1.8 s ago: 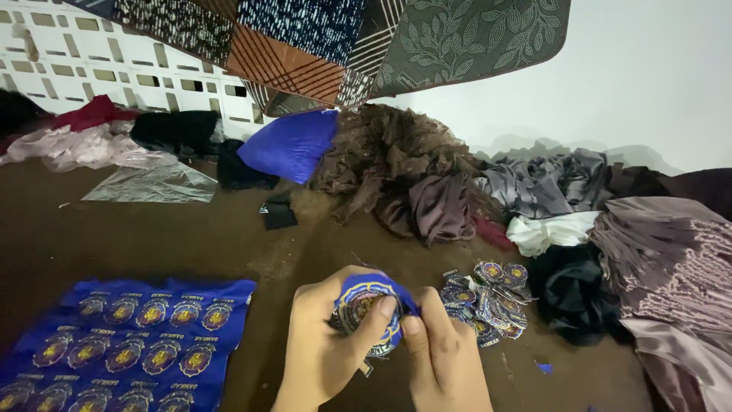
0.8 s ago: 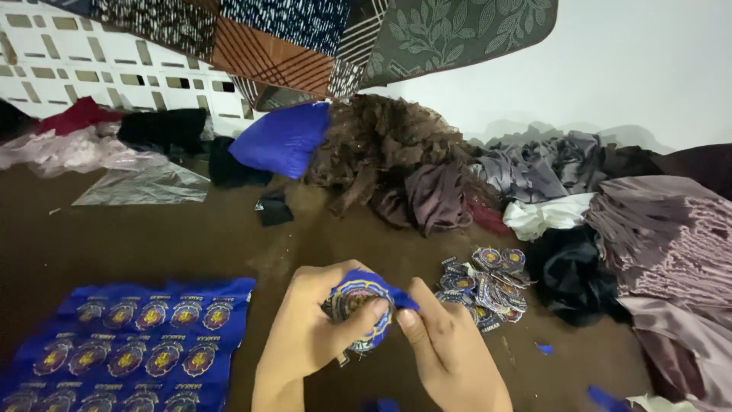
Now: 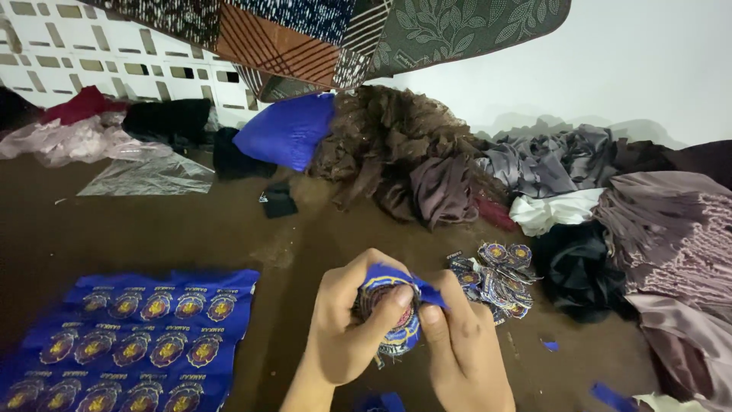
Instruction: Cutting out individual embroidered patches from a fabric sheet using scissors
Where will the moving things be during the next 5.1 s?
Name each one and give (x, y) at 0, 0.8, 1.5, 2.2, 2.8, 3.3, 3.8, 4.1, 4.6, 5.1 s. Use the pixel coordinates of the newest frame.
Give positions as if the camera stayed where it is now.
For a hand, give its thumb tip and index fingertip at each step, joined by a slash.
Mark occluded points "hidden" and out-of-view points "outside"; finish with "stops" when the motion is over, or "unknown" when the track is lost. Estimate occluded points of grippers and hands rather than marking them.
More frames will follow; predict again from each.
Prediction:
blue embroidered patch: (388, 307) (392, 309) (384, 291) (394, 290) (388, 293) (390, 295) (392, 295) (393, 295) (395, 294) (406, 296)
small metal thread snips: (419, 304) (499, 292) (581, 279) (449, 276) (428, 291) (429, 293) (430, 291) (432, 291) stops
left hand: (409, 291)/(404, 296) (410, 286)/(408, 290) (397, 271)/(398, 275) (410, 277)/(407, 290) (409, 280)/(411, 287) (410, 279)/(412, 285) (411, 279)/(411, 282) (411, 279)/(413, 283) (415, 276)/(414, 282) (423, 277)/(425, 284)
right hand: (426, 304)/(419, 317) (428, 300)/(433, 324) (573, 284)/(542, 273) (443, 291)/(438, 291) (421, 297)/(439, 319) (422, 300)/(431, 318) (424, 297)/(436, 318) (424, 300)/(433, 319) (424, 295)/(441, 318) (436, 296)/(444, 324)

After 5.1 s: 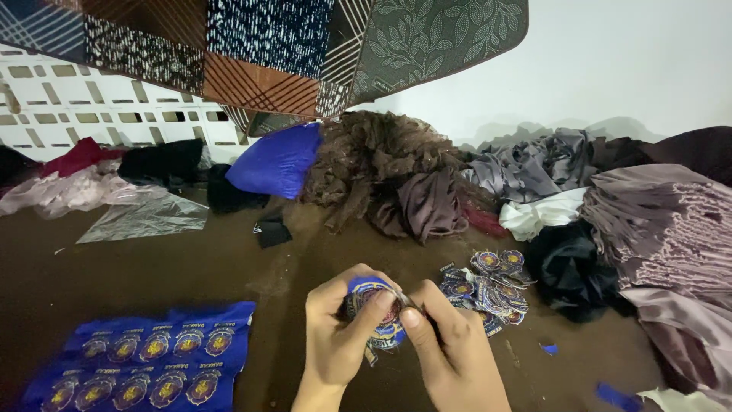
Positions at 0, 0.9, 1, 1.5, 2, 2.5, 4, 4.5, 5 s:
blue embroidered patch: (375, 311) (368, 309) (367, 307) (370, 320) (355, 284) (347, 291) (349, 303) stops
small metal thread snips: (406, 302) (451, 325) (448, 331) (462, 317) (448, 324) (393, 316) (397, 308) (401, 303) (395, 307)
left hand: (388, 291)/(394, 298) (364, 281)/(373, 290) (370, 283)/(367, 302) (384, 313)/(357, 249) (380, 302)/(378, 301) (372, 304)/(367, 310) (380, 304)/(374, 307) (385, 308)/(372, 306) (376, 305)/(373, 304)
right hand: (406, 309)/(418, 335) (395, 316)/(399, 324) (393, 319)/(397, 325) (411, 309)/(416, 311) (400, 312)/(404, 309) (396, 315)/(385, 343) (395, 311)/(398, 336) (408, 318)/(396, 294) (396, 314)/(374, 298)

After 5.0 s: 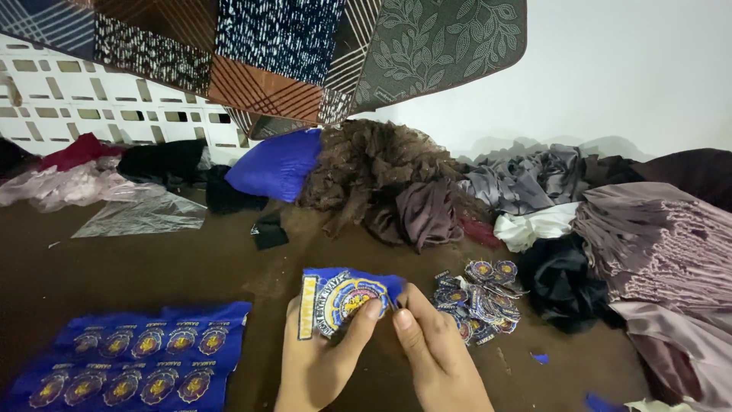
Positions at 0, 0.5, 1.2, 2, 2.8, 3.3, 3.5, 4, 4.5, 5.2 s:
blue embroidered patch: (349, 301) (347, 299) (342, 302) (348, 305) (353, 305) (356, 302) (358, 303) (355, 294) (345, 287) (341, 282)
small metal thread snips: (395, 304) (393, 306) (389, 318) hidden hidden (402, 301) (404, 303) (397, 303) (426, 295) (392, 307)
left hand: (377, 302)/(373, 302) (376, 304)/(375, 303) (368, 304)/(359, 312) (377, 305)/(372, 311) (383, 309)/(376, 311) (388, 308)/(379, 315) (391, 309)/(386, 313) (385, 305)/(381, 311) (374, 296)/(371, 296) (366, 298)/(364, 302)
right hand: (396, 311)/(374, 296) (406, 322)/(397, 287) (391, 313)/(395, 351) (399, 319)/(393, 305) (400, 320)/(412, 324) (409, 327)/(413, 286) (408, 319)/(413, 301) (408, 317)/(407, 283) (438, 292)/(419, 293) (398, 306)/(376, 323)

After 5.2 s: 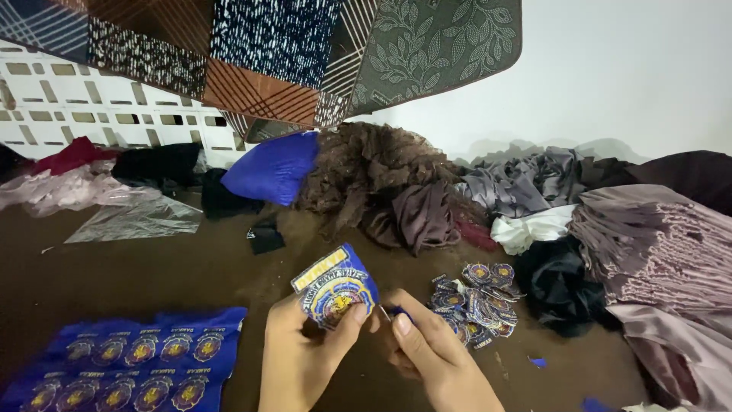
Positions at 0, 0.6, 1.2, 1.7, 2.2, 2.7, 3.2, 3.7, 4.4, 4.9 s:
blue embroidered patch: (336, 290) (338, 299) (337, 300) (348, 303) (351, 309) (350, 313) (352, 321) (353, 320) (358, 319) (360, 316)
left hand: (361, 306)/(359, 310) (364, 315)/(353, 322) (366, 313)/(359, 325) (374, 319)/(364, 330) (373, 324)/(364, 331) (365, 311)/(358, 324) (370, 314)/(362, 328) (371, 313)/(362, 330) (372, 312)/(370, 322) (372, 310)/(375, 307)
right hand: (393, 314)/(372, 331) (388, 320)/(382, 355) (385, 318)/(390, 354) (402, 338)/(402, 298) (399, 332)/(395, 316) (393, 325)/(404, 353) (403, 342)/(395, 307) (402, 340)/(398, 303) (406, 337)/(397, 304) (405, 328)/(390, 300)

